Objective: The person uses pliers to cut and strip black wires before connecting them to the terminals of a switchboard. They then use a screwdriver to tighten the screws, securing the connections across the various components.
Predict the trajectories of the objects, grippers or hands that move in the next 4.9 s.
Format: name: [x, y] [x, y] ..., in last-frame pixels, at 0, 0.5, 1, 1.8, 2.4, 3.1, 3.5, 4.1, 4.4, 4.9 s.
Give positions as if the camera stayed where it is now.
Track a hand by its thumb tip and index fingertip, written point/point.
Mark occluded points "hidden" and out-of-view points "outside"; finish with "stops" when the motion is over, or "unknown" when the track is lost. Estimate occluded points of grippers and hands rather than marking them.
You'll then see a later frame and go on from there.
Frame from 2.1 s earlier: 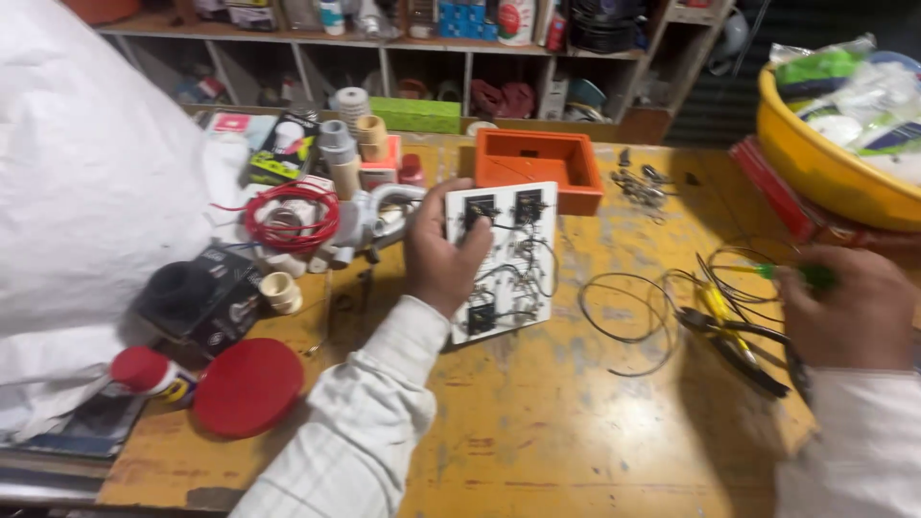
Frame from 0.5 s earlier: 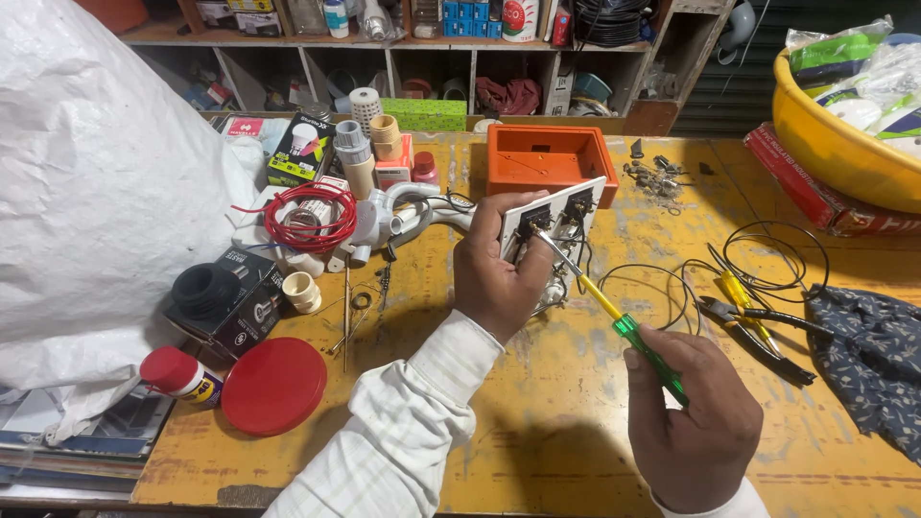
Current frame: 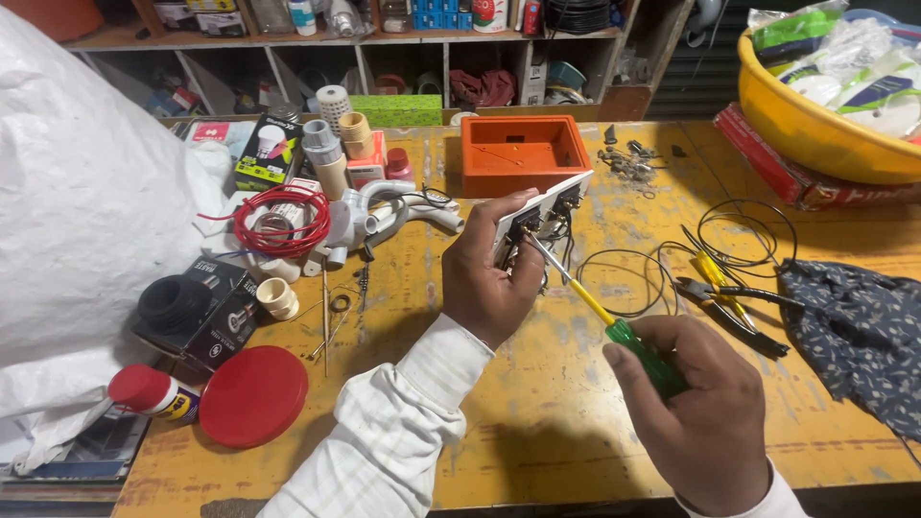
white switchboard with black wiring: [544, 223] [563, 228] [568, 231] [575, 231] [576, 231] [579, 230] [592, 239] stops
green-handled screwdriver: [614, 325] [636, 338] [634, 341] [637, 350] [637, 337] [636, 340] [648, 360] [640, 355] stops
left hand: [525, 241]/[523, 199] [542, 253]/[541, 214] [548, 259]/[548, 220] [551, 262]/[557, 223] [549, 260]/[559, 213] [549, 260]/[562, 215] [560, 269]/[578, 224] stops
right hand: [624, 343]/[633, 333] [633, 352]/[646, 344] [640, 354]/[646, 343] [630, 367]/[635, 350] [631, 359]/[649, 335] [633, 361]/[640, 344] [672, 357]/[643, 360] [636, 371]/[643, 344] stops

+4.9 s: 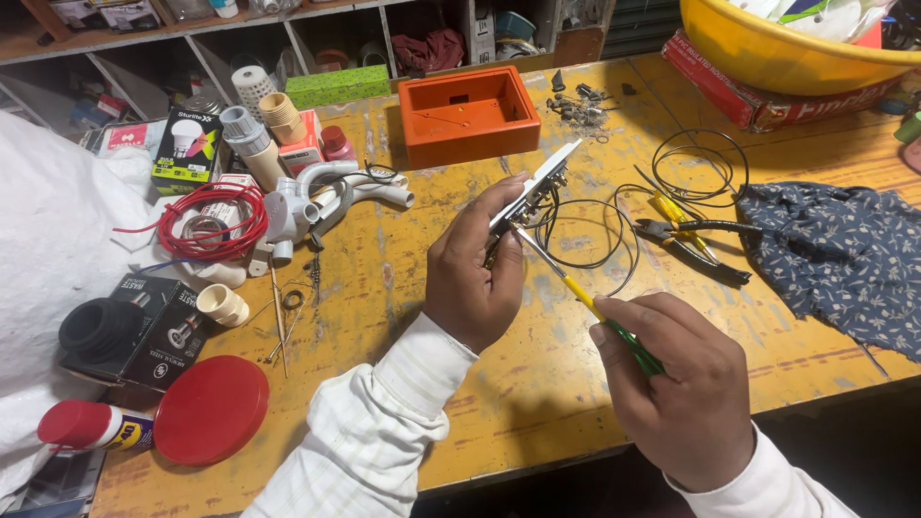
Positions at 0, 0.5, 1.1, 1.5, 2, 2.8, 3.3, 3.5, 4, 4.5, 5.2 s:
white switchboard with black wiring: [534, 196] [534, 195] [520, 189] [521, 189] [526, 192] [525, 191] [524, 190] [525, 190] [522, 190] [512, 183] [469, 216]
green-handled screwdriver: [599, 311] [596, 312] [598, 305] [588, 299] [587, 298] [584, 297] [580, 296] [579, 295] [583, 297] [584, 301] [673, 293]
left hand: [506, 234]/[516, 183] [506, 234]/[517, 184] [501, 222]/[503, 176] [495, 229]/[503, 179] [497, 233]/[508, 179] [497, 232]/[507, 178] [497, 231]/[505, 178] [497, 230]/[504, 179] [493, 234]/[502, 181] [487, 215]/[486, 169] [440, 184]/[433, 147]

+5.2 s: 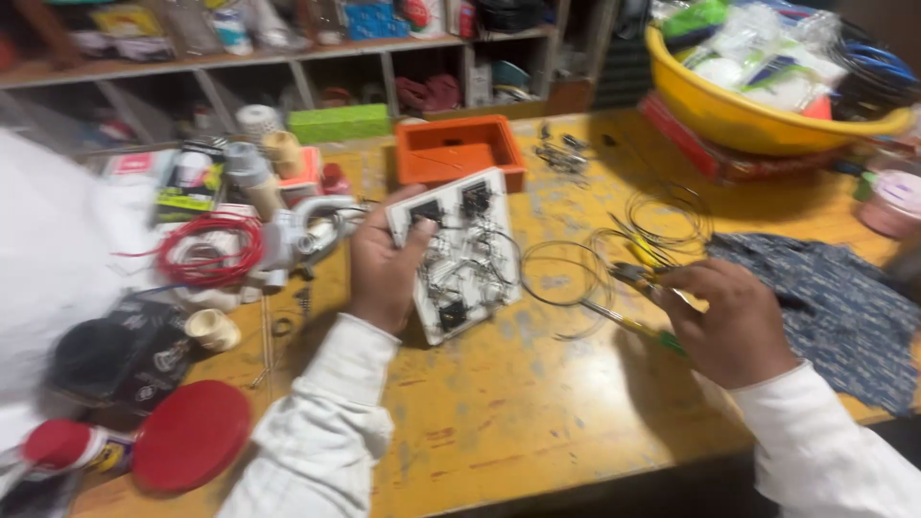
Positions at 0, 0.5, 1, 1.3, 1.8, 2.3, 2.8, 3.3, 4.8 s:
white switchboard with black wiring: [456, 256] [467, 265] [448, 321] [454, 330] [450, 232] [460, 219] stops
black and yellow cutting pliers: [648, 282] [648, 282] [648, 282] [636, 273] [600, 239] [501, 230] [494, 233] [492, 236] [489, 240]
left hand: [431, 226]/[426, 192] [441, 226]/[442, 205] [438, 252]/[452, 260] [453, 267]/[463, 265] [439, 227]/[433, 192] [463, 244]/[452, 194] [469, 247]/[458, 194] stops
right hand: [653, 298]/[657, 288] [557, 223]/[560, 214] [647, 240]/[654, 238] [642, 306]/[653, 267] [602, 270]/[587, 263] [509, 249]/[501, 219] [506, 253]/[497, 221] [507, 254]/[498, 220] [501, 259]/[495, 234]

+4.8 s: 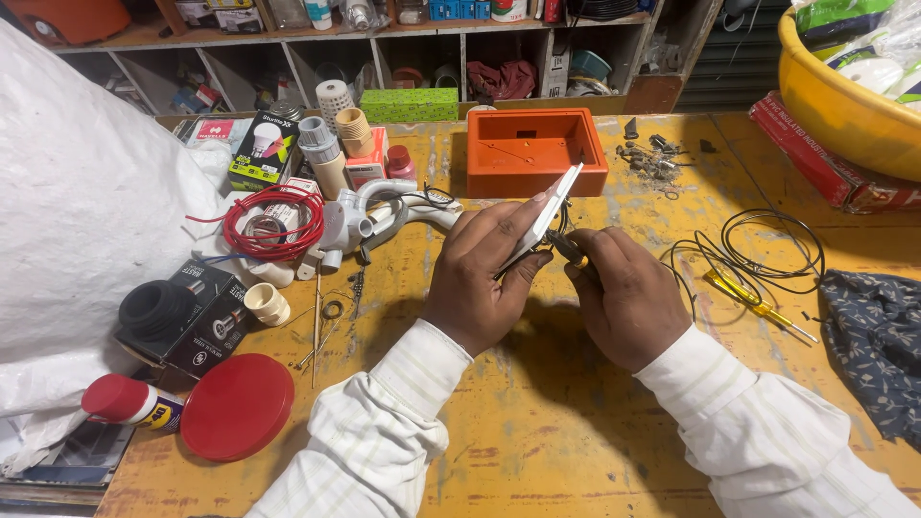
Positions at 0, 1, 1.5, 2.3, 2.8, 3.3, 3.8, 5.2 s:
white switchboard with black wiring: [543, 220] [542, 221] [544, 221] [543, 221] [543, 220] [543, 218] [544, 220] [506, 332]
black and yellow cutting pliers: [574, 253] [571, 258] [566, 264] [565, 263] [564, 263] [567, 264] [565, 268] [686, 246]
left hand: [544, 255]/[543, 193] [544, 255]/[542, 193] [539, 256]/[542, 196] [536, 254]/[544, 195] [537, 254]/[543, 193] [537, 254]/[542, 192] [537, 254]/[542, 195] [506, 259]/[513, 249]
right hand: [575, 270]/[572, 239] [570, 277]/[573, 254] [560, 284]/[562, 273] [567, 286]/[555, 257] [565, 286]/[553, 259] [567, 286]/[555, 259] [550, 289]/[553, 280] [679, 260]/[703, 243]

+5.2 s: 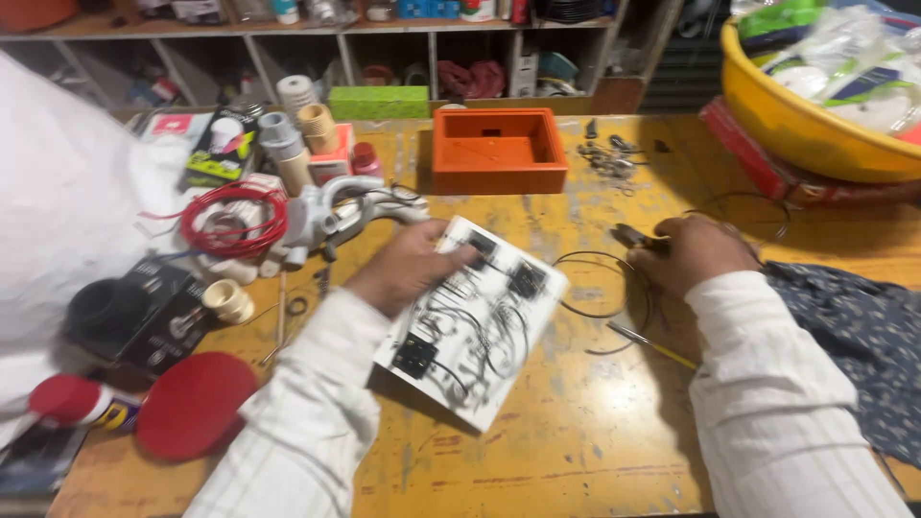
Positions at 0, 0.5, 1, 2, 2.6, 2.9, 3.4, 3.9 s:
white switchboard with black wiring: [472, 322] [494, 357] [492, 356] [494, 353] [508, 359] stops
left hand: [472, 252]/[480, 243] [485, 269]/[496, 268] [446, 310]/[444, 299] [467, 305]/[475, 291] [523, 290]/[526, 281] [524, 291]/[522, 288] [520, 290]/[519, 285] [520, 285]/[520, 280]
right hand: [636, 255]/[659, 238] [540, 300]/[534, 283] [550, 307]/[545, 296] [556, 310]/[548, 301] [557, 310]/[558, 312] [565, 321]/[564, 317] [562, 319]/[565, 316] [572, 314]/[572, 314]

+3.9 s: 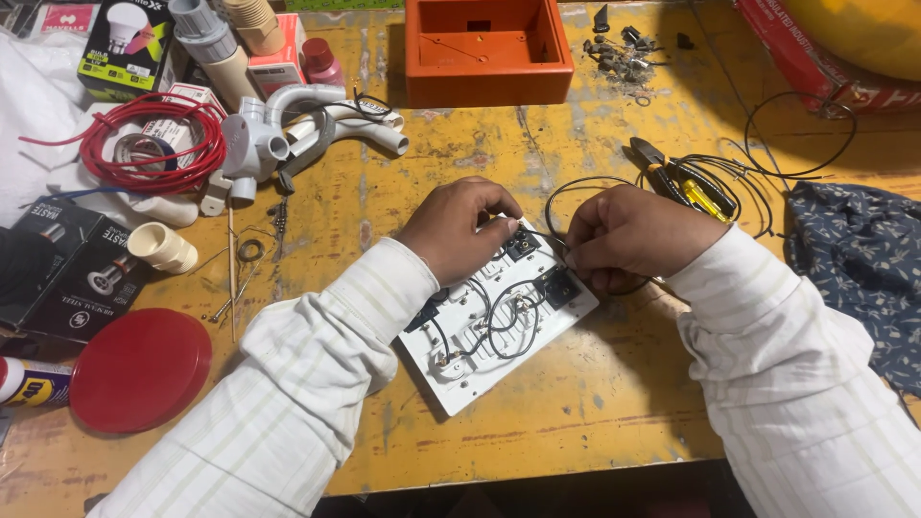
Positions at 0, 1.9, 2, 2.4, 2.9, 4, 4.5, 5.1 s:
right hand: [572, 259]/[572, 259] [565, 225]/[562, 218] [568, 244]/[562, 235] [578, 256]/[566, 244] [555, 260]/[540, 253] [551, 260]/[536, 254] [556, 262]/[552, 256] [547, 262]/[543, 253]

